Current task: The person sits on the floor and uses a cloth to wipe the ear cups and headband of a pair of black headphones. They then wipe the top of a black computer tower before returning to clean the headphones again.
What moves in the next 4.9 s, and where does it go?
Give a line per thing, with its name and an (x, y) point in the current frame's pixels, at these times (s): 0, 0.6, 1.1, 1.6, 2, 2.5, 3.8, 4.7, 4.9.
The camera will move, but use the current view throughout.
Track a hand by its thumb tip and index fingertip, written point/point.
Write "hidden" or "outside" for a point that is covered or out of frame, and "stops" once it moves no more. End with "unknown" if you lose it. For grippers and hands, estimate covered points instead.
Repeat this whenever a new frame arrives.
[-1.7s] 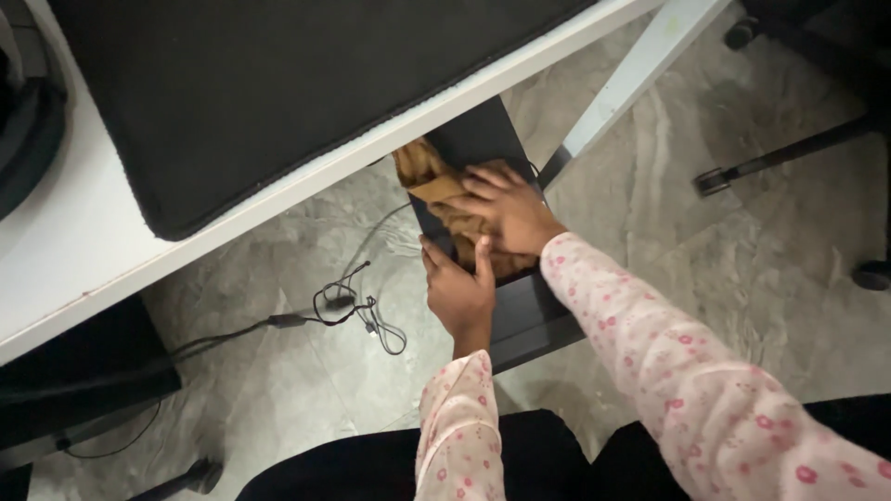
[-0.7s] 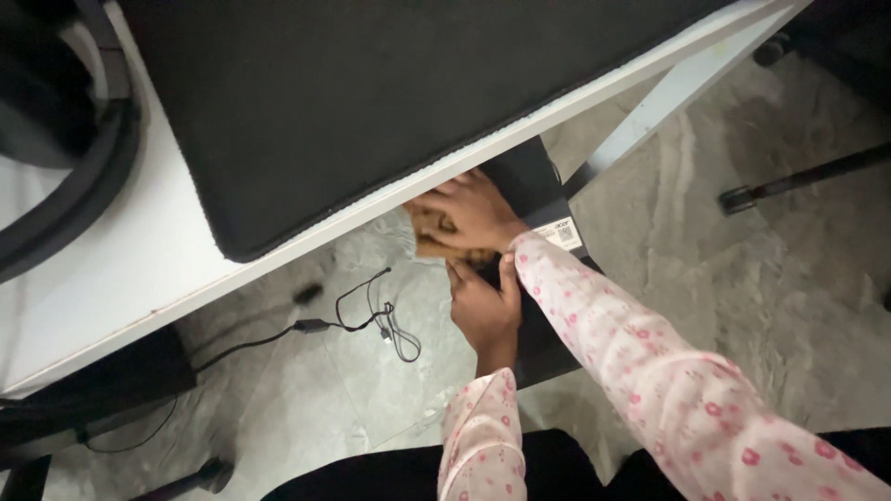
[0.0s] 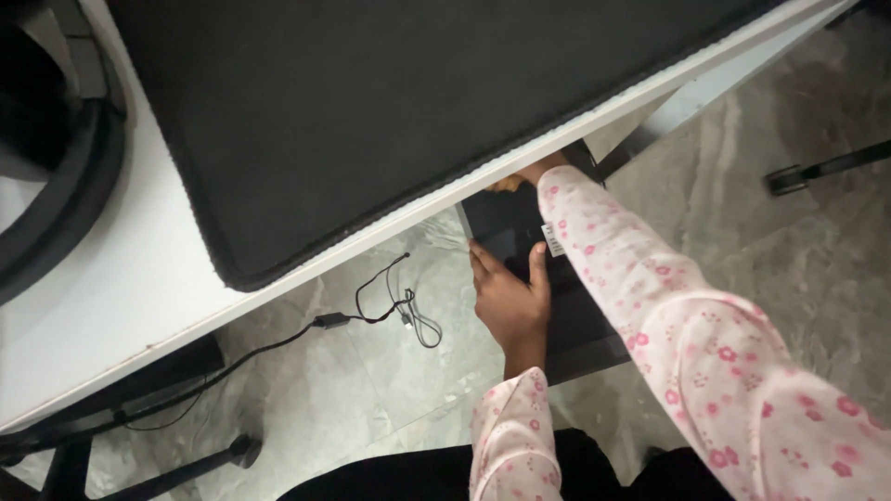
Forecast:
brown cloth: (507, 182) (513, 185) (520, 173) (512, 169) (491, 190) (511, 219) (514, 268) (517, 263) (576, 258)
left hand: (541, 243)/(468, 242) (525, 241)/(470, 240) (515, 242)/(470, 238) (508, 246)/(468, 240) (514, 248)/(470, 235) (496, 266)/(449, 251) (488, 280)/(467, 274) (519, 286)/(473, 291) (540, 301)/(461, 292)
right hand: (471, 128)/(471, 106) (520, 151)/(544, 111) (504, 205)/(544, 147) (497, 242)/(518, 183) (504, 250)/(495, 221) (543, 281)/(545, 242) (545, 328)/(536, 287) (548, 323)/(553, 277) (568, 295)/(599, 251)

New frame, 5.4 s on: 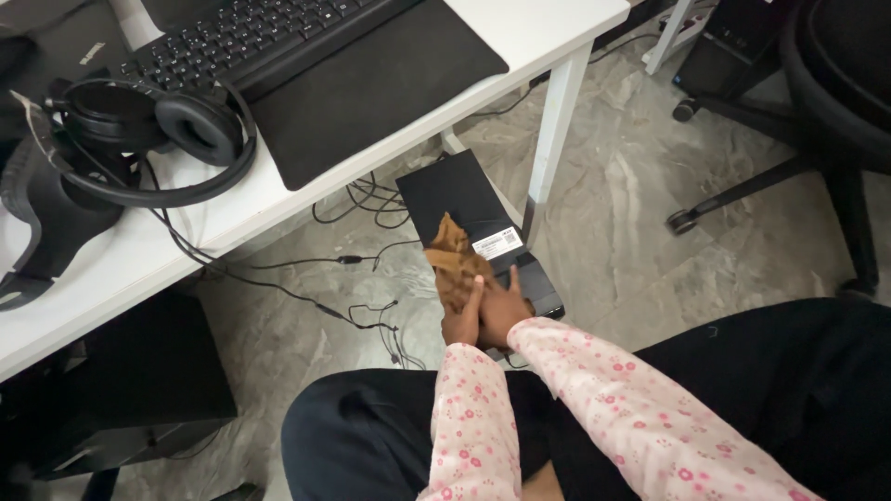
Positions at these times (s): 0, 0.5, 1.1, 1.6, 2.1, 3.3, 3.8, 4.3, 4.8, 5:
brown cloth: (457, 264) (466, 246) (455, 258) (458, 261) (465, 250) (431, 196) (431, 207) (423, 199) (422, 213) (419, 202)
left hand: (479, 284)/(448, 301) (485, 287)/(451, 287) (482, 281)/(462, 288) (483, 283)/(450, 290) (499, 280)/(453, 281) (452, 265)/(452, 292) stops
right hand: (470, 322)/(458, 286) (481, 296)/(477, 257) (472, 280)/(463, 260) (464, 338)/(463, 286) (471, 289)/(472, 254) (433, 227)/(440, 197) (436, 252)/(438, 219) (423, 226)/(425, 194) (429, 253)/(428, 223) (423, 233)/(421, 202)

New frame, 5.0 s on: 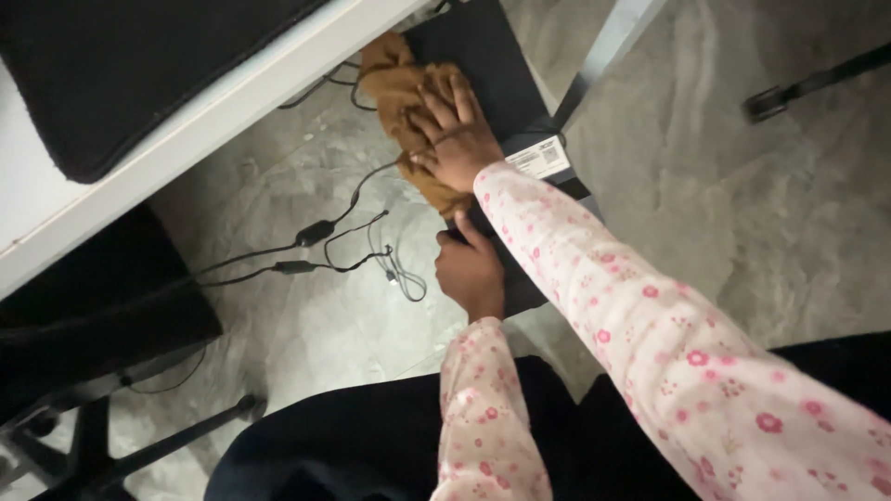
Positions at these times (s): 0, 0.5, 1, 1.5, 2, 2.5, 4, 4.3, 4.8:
brown cloth: (408, 111) (406, 126) (405, 118) (417, 129) (412, 113) (404, 98) (505, 98) (505, 106) (508, 128)
right hand: (415, 158)/(410, 111) (414, 180)/(416, 134) (409, 166)/(407, 118) (425, 193)/(430, 144) (417, 166)/(421, 113) (398, 123)/(402, 70) (491, 111)/(526, 66) (494, 123)/(529, 78) (490, 170)/(508, 121)

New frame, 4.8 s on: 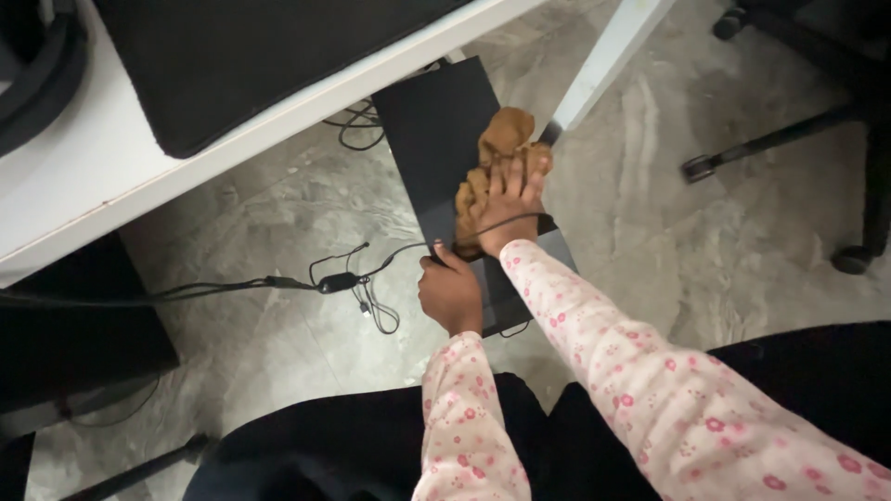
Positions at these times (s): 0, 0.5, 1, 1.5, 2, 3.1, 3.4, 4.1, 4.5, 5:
brown cloth: (491, 170) (483, 180) (523, 287) (376, 253) (255, 109) (271, 141) (283, 145) (341, 373) (390, 327) (400, 337)
black wired headphones with white label: (35, 70) (35, 70) (35, 70) (35, 70) (35, 70) outside outside (298, 407) (332, 382) (317, 412)
left hand: (440, 244)/(442, 266) (437, 248)/(440, 267) (376, 225)/(384, 220) (196, 219)/(211, 194) outside outside unknown
right hand: (474, 204)/(492, 164) (465, 231)/(467, 207) (498, 256)/(508, 260) (407, 209)/(363, 124) (246, 201)/(173, 37) (292, 210)/(265, 120) (303, 200)/(268, 125) (374, 418)/(319, 347) (377, 357)/(377, 286) (372, 351)/(374, 277)

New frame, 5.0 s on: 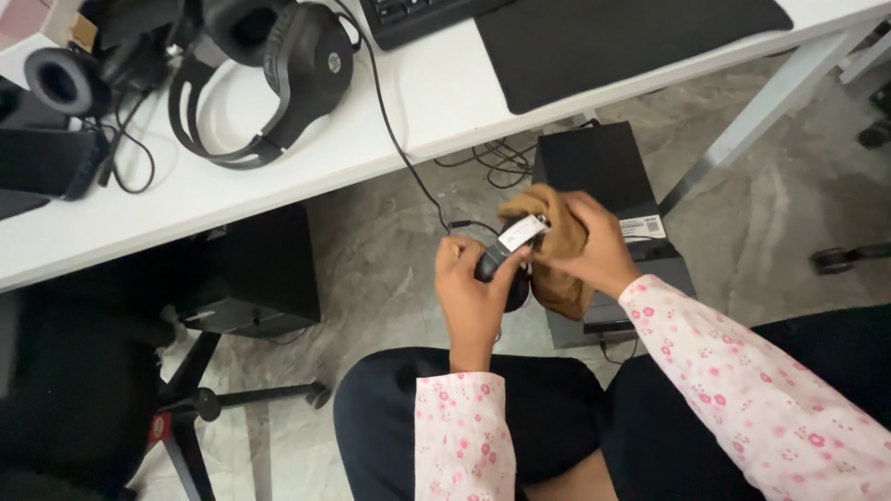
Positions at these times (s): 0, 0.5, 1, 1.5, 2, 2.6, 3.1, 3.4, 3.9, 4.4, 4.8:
brown cloth: (554, 246) (591, 224) (550, 252) (541, 222) (523, 230) (568, 243) (541, 256) (535, 260) (540, 254) (568, 257) (548, 227)
black wired headphones with white label: (507, 262) (484, 262) (507, 257) (504, 265) (494, 298) (479, 270) (494, 265) (500, 269) (510, 278) (526, 267) (504, 259)
left hand: (525, 249)/(487, 257) (460, 238)/(468, 249) (514, 247)/(505, 261) (493, 247)/(507, 257) (481, 250)/(507, 264) (498, 271)/(482, 244) (511, 281)/(496, 266) (529, 277)/(512, 259) (538, 286)/(526, 250) (533, 293)/(518, 267) (515, 275)/(498, 242)
right hand: (531, 253)/(546, 201) (578, 193)/(590, 178) (519, 260)/(533, 215) (533, 243)/(537, 216) (514, 267)/(526, 234) (549, 239)/(555, 197) (515, 262)/(525, 245) (516, 286)/(526, 266) (522, 275)/(533, 258) (563, 205)/(553, 208) (546, 245)/(548, 175)

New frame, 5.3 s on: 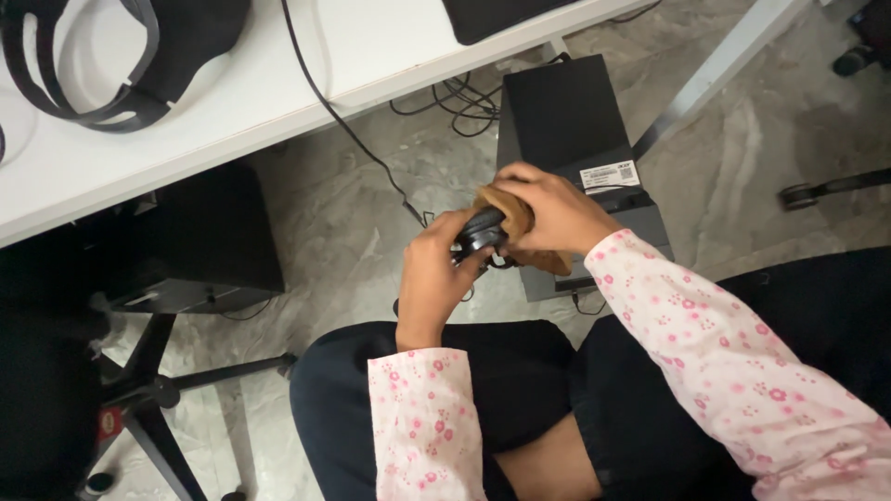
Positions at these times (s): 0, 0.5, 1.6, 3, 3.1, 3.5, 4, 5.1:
brown cloth: (518, 223) (497, 224) (480, 213) (511, 188) (512, 187) (524, 210) (514, 210) (553, 209)
black wired headphones with white label: (479, 237) (479, 250) (407, 214) (305, 247) (317, 268) (469, 250) (474, 240) (479, 180)
left hand: (490, 249)/(478, 209) (462, 257)/(475, 225) (435, 210)/(409, 197) (269, 277)/(291, 282) (277, 297)/(299, 294) (480, 263)/(470, 253) (469, 268)/(467, 263) (477, 223)/(455, 218)
right hand: (503, 253)/(488, 190) (491, 265)/(481, 200) (482, 238)/(476, 219) (492, 198)/(512, 147) (490, 206)/(508, 151) (515, 258)/(492, 181) (499, 225)/(492, 182) (537, 194)/(531, 156)

